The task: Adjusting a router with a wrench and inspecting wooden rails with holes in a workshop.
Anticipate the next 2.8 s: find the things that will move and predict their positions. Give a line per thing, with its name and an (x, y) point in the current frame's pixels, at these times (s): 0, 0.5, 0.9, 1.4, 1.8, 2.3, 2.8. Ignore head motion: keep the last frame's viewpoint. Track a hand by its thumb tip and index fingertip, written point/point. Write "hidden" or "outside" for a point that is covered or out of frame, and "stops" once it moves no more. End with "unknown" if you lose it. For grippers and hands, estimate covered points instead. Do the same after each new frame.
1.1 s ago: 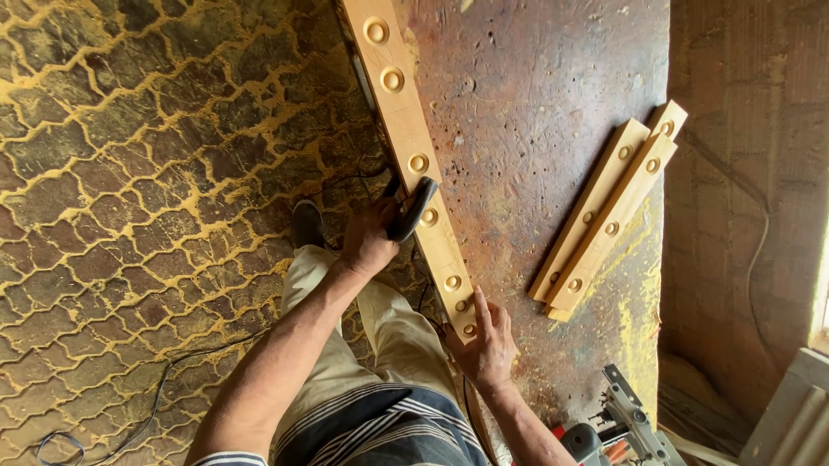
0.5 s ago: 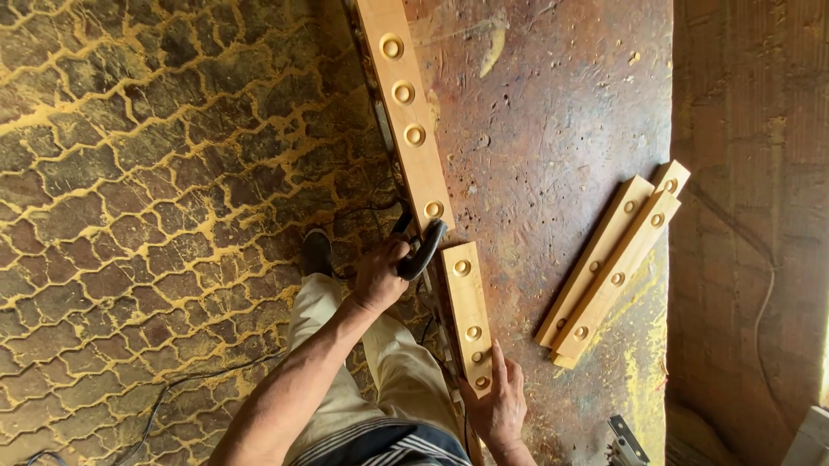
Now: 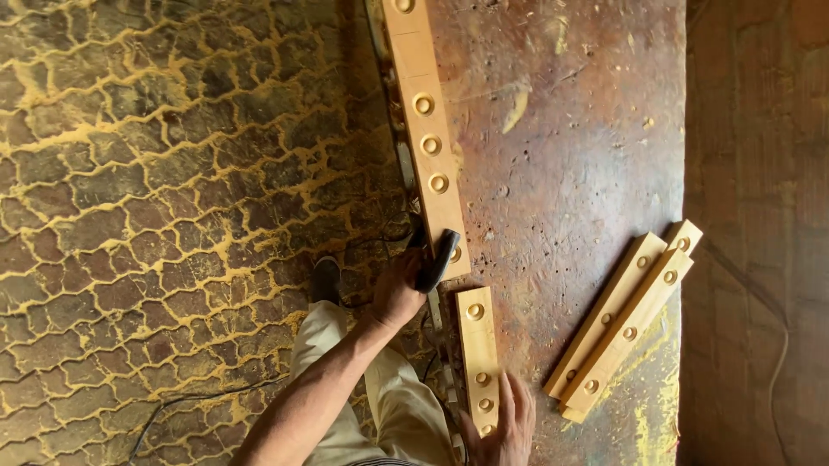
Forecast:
black metal C-clamp: (434, 263) (423, 267) (415, 258) (416, 264) (418, 273) (419, 274) (422, 285)
long wooden rail with round recesses: (427, 127) (424, 124) (417, 115) (417, 113) (418, 116) (423, 125) (421, 131)
left hand: (423, 259)/(434, 246) (411, 265)/(406, 257) (410, 200)/(412, 202) (409, 167)/(421, 173) (408, 216)/(413, 226) (390, 186)/(395, 193) (431, 227)/(421, 249)
right hand: (461, 403)/(507, 364) (412, 278)/(431, 226) (413, 271)/(428, 222) (414, 269)/(432, 223) (414, 277)/(432, 229) (415, 283)/(433, 236) (417, 286)/(434, 242)

